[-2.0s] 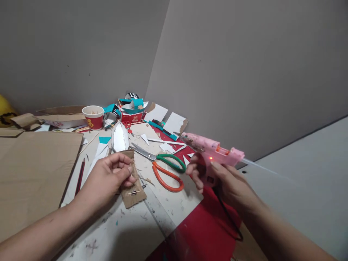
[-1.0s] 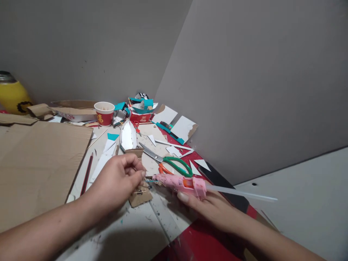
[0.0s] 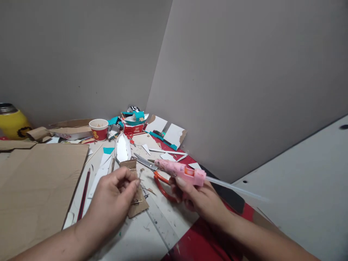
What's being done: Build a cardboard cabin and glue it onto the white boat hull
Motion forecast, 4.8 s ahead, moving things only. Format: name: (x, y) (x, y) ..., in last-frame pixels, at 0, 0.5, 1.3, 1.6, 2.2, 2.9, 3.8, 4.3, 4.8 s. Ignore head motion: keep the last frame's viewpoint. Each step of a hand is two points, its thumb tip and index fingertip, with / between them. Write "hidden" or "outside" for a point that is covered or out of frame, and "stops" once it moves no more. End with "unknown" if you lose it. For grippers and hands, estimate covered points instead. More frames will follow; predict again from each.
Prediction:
pink hot glue gun: (182, 173) (174, 191) (165, 201) (164, 201) (165, 202) (164, 204) (170, 208) (172, 211) (190, 177)
small wooden stick: (133, 171) (106, 155) hidden hidden hidden hidden hidden hidden hidden
left hand: (138, 181)/(135, 190) (114, 157)/(111, 160) (136, 184)/(132, 188) (136, 185)/(133, 188) (135, 187)/(131, 189) (135, 186)/(132, 189) (135, 188)/(132, 191) (136, 188)/(132, 190) (136, 184)/(132, 187)
right hand: (174, 178)/(172, 195) (173, 202)/(159, 200) (164, 215)/(147, 203) (161, 215)/(143, 200) (161, 216)/(147, 210) (160, 218)/(144, 205) (167, 221)/(157, 227) (169, 224)/(155, 225) (182, 184)/(174, 177)

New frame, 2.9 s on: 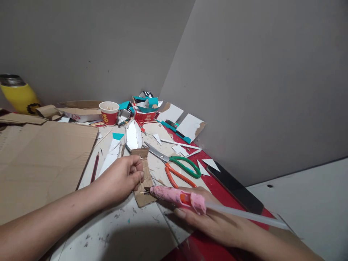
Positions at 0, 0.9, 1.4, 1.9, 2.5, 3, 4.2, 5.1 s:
pink hot glue gun: (180, 198) (187, 204) (189, 208) (209, 172) (201, 164) stops
small wooden stick: hidden hidden hidden hidden hidden (149, 185) (148, 193) (150, 200)
left hand: (145, 175)/(142, 177) (145, 176)/(142, 179) (146, 176)/(142, 178) (147, 172)/(142, 176) (158, 169)/(146, 175) (154, 176)/(148, 181) (144, 185)/(147, 193) (146, 191)/(142, 195)
right hand: (174, 212)/(155, 195) (182, 216)/(168, 219) (184, 219)/(166, 218) (198, 179)/(188, 169) (196, 174)/(191, 175) (149, 190)/(157, 192) (155, 199)/(161, 205) (154, 193)/(166, 204)

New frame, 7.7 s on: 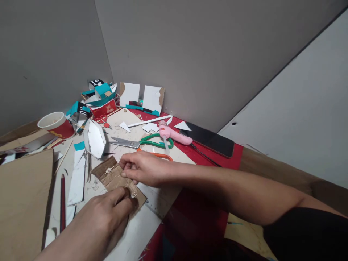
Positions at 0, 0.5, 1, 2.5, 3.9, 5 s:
left hand: (126, 210)/(135, 213) (124, 205)/(121, 217) (116, 199)/(123, 209) (126, 203)/(125, 196) (124, 206)/(125, 203) (125, 207)/(129, 212)
right hand: (124, 175)/(124, 174) (124, 175)/(125, 174) (126, 175)/(125, 175) (130, 171)/(129, 170) (137, 196)/(138, 201) (131, 191)/(133, 193)

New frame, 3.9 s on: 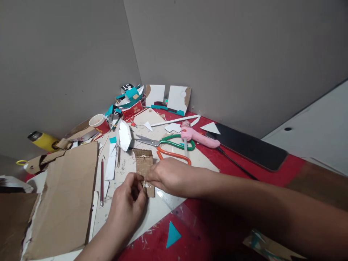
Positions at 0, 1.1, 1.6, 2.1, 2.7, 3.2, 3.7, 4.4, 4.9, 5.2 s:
left hand: (142, 188)/(143, 187) (143, 190)/(145, 194) (141, 190)/(144, 194) (133, 217)/(149, 190) (133, 217)/(147, 194) (143, 216)/(149, 205) (143, 218)/(149, 211) (146, 207)/(148, 209) (136, 200)/(144, 206) (135, 201)/(146, 205)
right hand: (152, 184)/(153, 188) (148, 179)/(150, 181) (147, 177)/(150, 180) (148, 176)/(150, 179) (148, 176)/(149, 179) (149, 177)/(152, 181) (148, 179)/(152, 181) (150, 163)/(148, 161) (145, 164)/(147, 165) (144, 164)/(146, 166)

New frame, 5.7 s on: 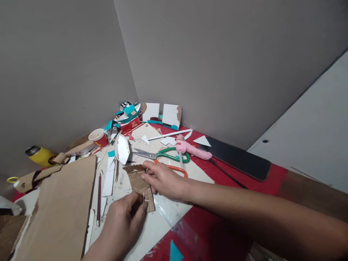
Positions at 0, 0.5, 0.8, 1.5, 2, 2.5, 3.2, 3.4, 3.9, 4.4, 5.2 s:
curved brown cardboard strip: (140, 185) (139, 181) (138, 180) (139, 178) (138, 178) (128, 175) (132, 180) (132, 178) (135, 180) stops
small wooden stick: (144, 199) (141, 192) (139, 191) (138, 191) (139, 191) (133, 186) (138, 192) stops
left hand: (143, 203)/(143, 211) (138, 197)/(140, 204) (136, 197)/(134, 200) (133, 191)/(130, 194) (136, 188)/(118, 170) (134, 187)/(136, 187) (138, 192)/(144, 186) (139, 195)/(143, 185) (135, 188)/(144, 185) (136, 189)/(144, 182) (136, 190)/(144, 185)
right hand: (143, 176)/(144, 179) (143, 171)/(144, 172) (142, 170)/(144, 171) (143, 168)/(145, 170) (142, 168)/(145, 168) (145, 163)/(148, 165) (139, 194)/(133, 193) (138, 204)/(134, 193) (140, 201)/(138, 194) stops

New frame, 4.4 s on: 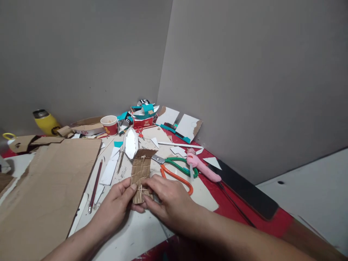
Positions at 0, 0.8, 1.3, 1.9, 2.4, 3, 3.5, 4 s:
curved brown cardboard strip: (141, 175) (142, 175) (140, 172) (142, 175) (147, 180) (152, 173) (146, 177) (172, 143)
left hand: (143, 184)/(149, 180) (143, 185)/(150, 183) (144, 184)/(149, 180) (142, 183)/(148, 183) (145, 189)/(151, 186) (130, 182)/(135, 175) (129, 188)/(135, 173) (122, 153)/(119, 150)
right hand: (144, 196)/(141, 190) (144, 197)/(140, 189) (139, 204)/(138, 191) (155, 167)/(155, 160) (154, 168)/(153, 175) (170, 155)/(161, 153) (160, 184)/(151, 176) (179, 152)/(171, 152)

